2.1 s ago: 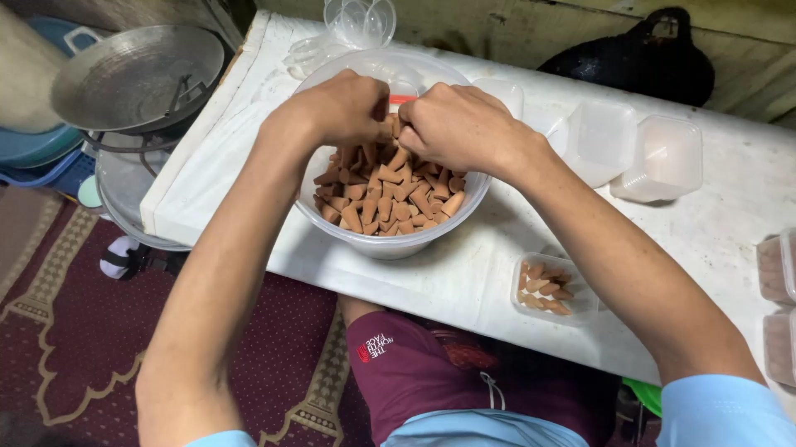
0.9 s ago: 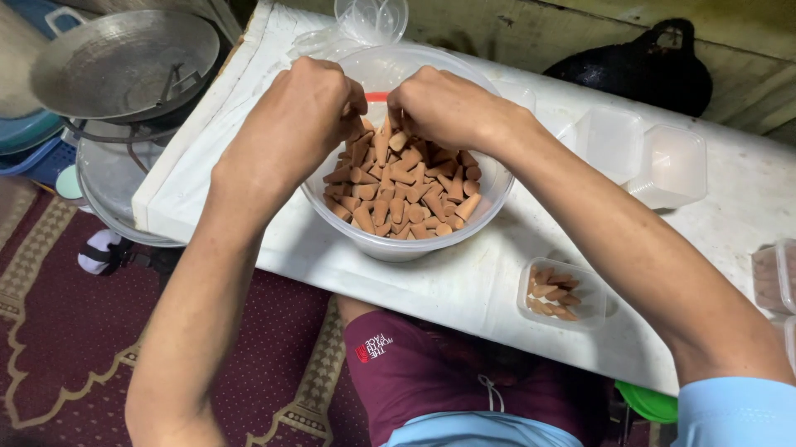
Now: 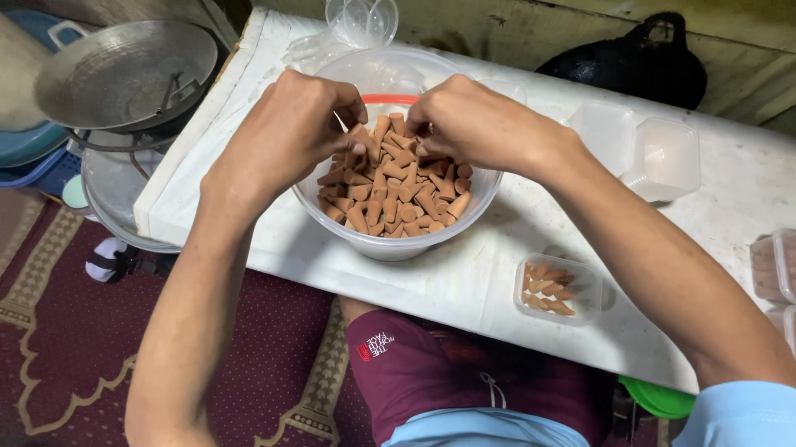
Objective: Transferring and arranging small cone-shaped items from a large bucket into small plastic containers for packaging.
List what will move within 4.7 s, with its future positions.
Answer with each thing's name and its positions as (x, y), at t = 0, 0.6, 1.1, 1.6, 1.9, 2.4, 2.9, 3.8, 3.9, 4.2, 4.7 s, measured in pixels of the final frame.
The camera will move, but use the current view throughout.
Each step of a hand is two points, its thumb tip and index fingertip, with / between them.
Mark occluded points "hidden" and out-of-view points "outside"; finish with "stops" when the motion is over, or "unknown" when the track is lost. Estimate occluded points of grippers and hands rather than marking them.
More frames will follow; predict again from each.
light tan cone: hidden (577, 212) (590, 269) (562, 277) (556, 276) stops
brown cone: (362, 138) (516, 204) (542, 266) hidden hidden hidden hidden (539, 274) stops
left hand: (369, 152)/(351, 129) (550, 219)/(553, 199) (554, 272)/(560, 261) (536, 278)/(536, 264) (532, 280)/(535, 265) (533, 283)/(532, 277) (537, 289)/(534, 279) (539, 279)/(535, 275) (542, 284)/(537, 275) (557, 339)/(557, 315) (391, 149)/(398, 138)
right hand: (424, 145)/(420, 151) (602, 224)/(597, 193) (605, 281)/(593, 262) (568, 290)/(574, 275) (558, 292)/(570, 279) (567, 291)/(566, 282) (564, 291)/(562, 282) (578, 286)/(578, 272) (580, 285)/(579, 270) (620, 248)/(618, 241) (470, 160)/(452, 145)

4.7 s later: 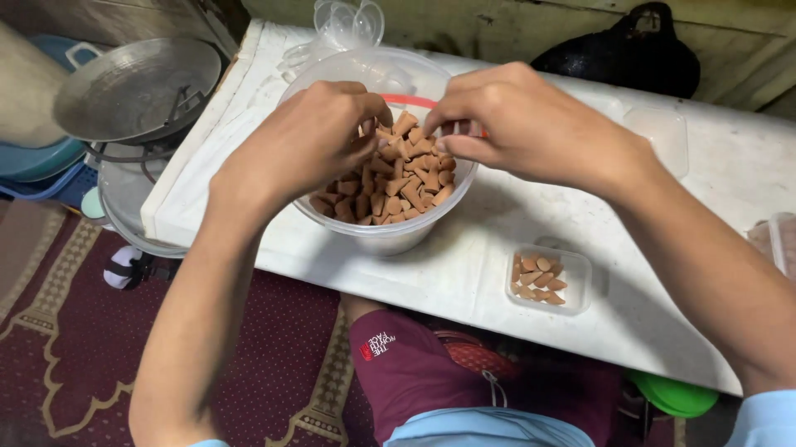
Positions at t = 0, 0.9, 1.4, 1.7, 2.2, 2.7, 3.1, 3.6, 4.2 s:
brown cone: hidden hidden hidden hidden hidden hidden hidden (380, 200) (414, 157)
brown cone: hidden hidden hidden hidden hidden hidden hidden (426, 135) (469, 137)
left hand: (371, 140)/(378, 130) (340, 150)/(353, 158) (365, 119)/(351, 102) (350, 136)/(343, 128) (335, 121)/(325, 116) (341, 151)/(329, 153) (361, 215)/(378, 194) (373, 208)/(382, 200) (421, 181)/(432, 154)
right hand: (444, 146)/(427, 133) (416, 115)/(409, 120) (428, 108)/(410, 110) (439, 124)/(440, 134) (395, 161)/(391, 151) (393, 159)/(405, 168) (438, 136)/(441, 134) (434, 136)/(439, 137) (466, 148)/(454, 127)

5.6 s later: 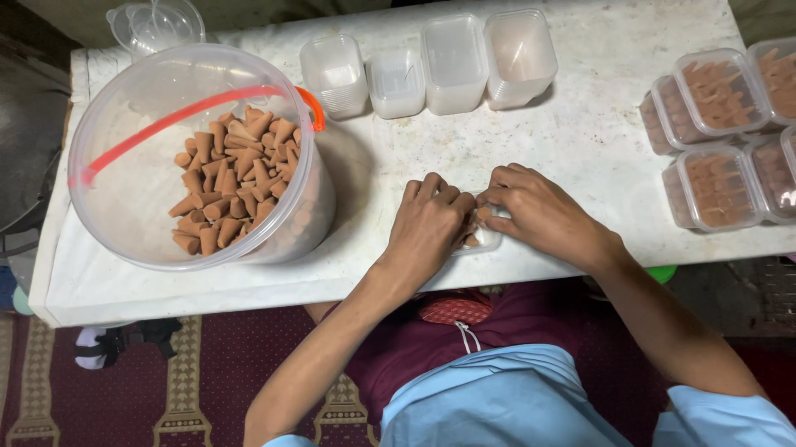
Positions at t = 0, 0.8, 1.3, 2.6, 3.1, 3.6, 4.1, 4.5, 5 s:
left hand: (466, 225)/(463, 213) (471, 213)/(457, 222) (464, 221)/(456, 219) (449, 219)/(453, 215) (435, 226)/(441, 221) (433, 230)/(431, 229) (452, 219)/(450, 217) (460, 226)/(457, 229) (459, 228)/(452, 227)
right hand: (487, 224)/(492, 215) (483, 223)/(486, 215) (484, 226)/(491, 214) (484, 207)/(487, 202) (484, 212)/(475, 210) (477, 208)/(477, 201) (479, 213)/(482, 202) (484, 207)/(482, 201) (480, 216)/(488, 208)

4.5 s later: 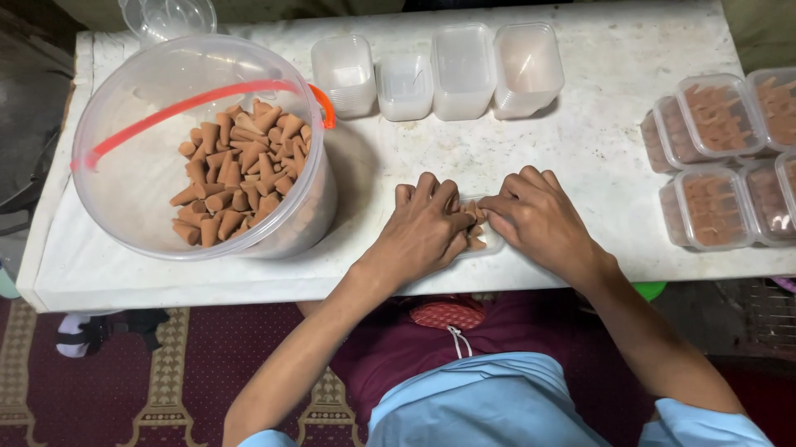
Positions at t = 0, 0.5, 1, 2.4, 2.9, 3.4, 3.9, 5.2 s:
left hand: (462, 231)/(458, 233) (460, 232)/(453, 231) (465, 228)/(455, 222) (156, 187)/(192, 148) (160, 163)/(163, 169) (172, 185)/(192, 137) (194, 182)/(205, 146) (216, 247)/(218, 210)
right hand: (486, 213)/(484, 207) (481, 222)/(488, 215) (485, 216)/(490, 212) (243, 114)/(261, 117) (250, 111)/(254, 120) (272, 117)/(249, 124) (272, 164)/(256, 139) (259, 167)/(263, 145)

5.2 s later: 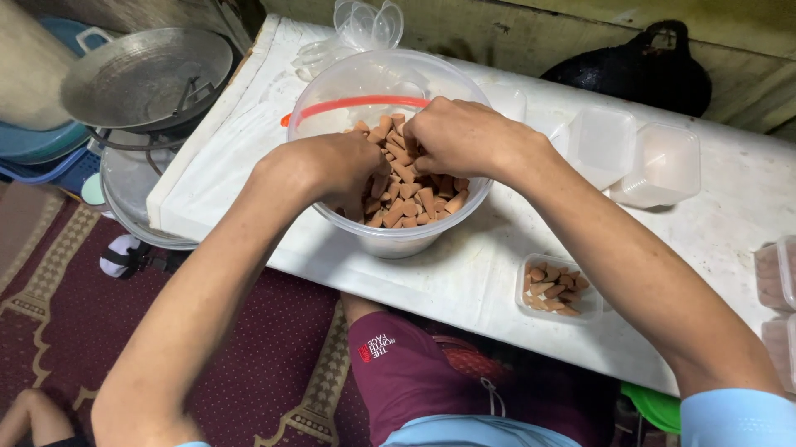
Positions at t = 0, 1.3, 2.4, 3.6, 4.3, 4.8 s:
brown cone: hidden hidden (350, 114) (570, 265) (541, 289) (541, 288)
brown cone: hidden hidden hidden (609, 270) (559, 296) (557, 297)
left hand: (352, 227)/(362, 196) (348, 153)/(350, 150) (336, 125)/(340, 116) (572, 273)/(584, 255) (542, 290)/(537, 280) (539, 299)/(537, 280)
right hand: (421, 172)/(429, 155) (426, 154)/(416, 170) (397, 214)/(402, 205) (621, 281)/(606, 252) (569, 308)/(570, 297) (566, 306)/(571, 299)

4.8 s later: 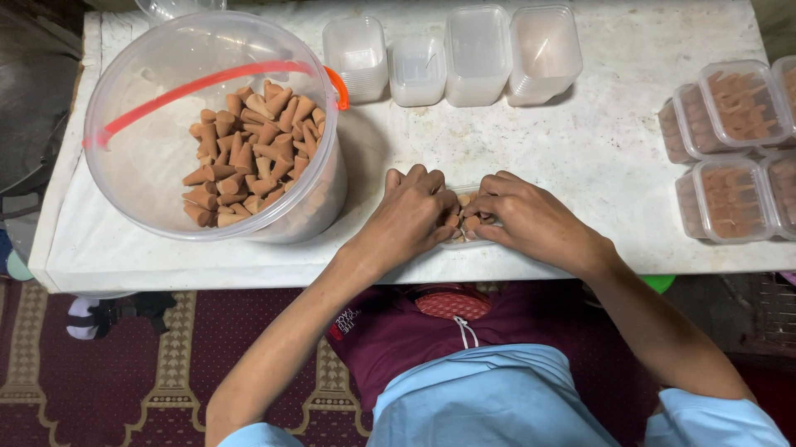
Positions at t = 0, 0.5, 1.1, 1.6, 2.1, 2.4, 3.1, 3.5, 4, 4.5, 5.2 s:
left hand: (453, 232)/(445, 215) (435, 233)/(430, 228) (449, 250)/(452, 228) (450, 249)/(454, 224) (451, 246)/(453, 228) (451, 243)/(452, 224) (445, 236)/(453, 223) (445, 247)/(442, 246) (204, 160)/(217, 126) (188, 142)/(208, 119) (194, 155)/(207, 139)
right hand: (475, 231)/(480, 222) (483, 229)/(484, 227) (478, 231)/(477, 228) (475, 235)/(472, 221) (474, 237)/(472, 227) (476, 238)/(472, 226) (492, 219)/(488, 208) (486, 217)/(483, 207) (336, 108)/(323, 96) (258, 88)/(254, 102) (262, 95)/(255, 106)

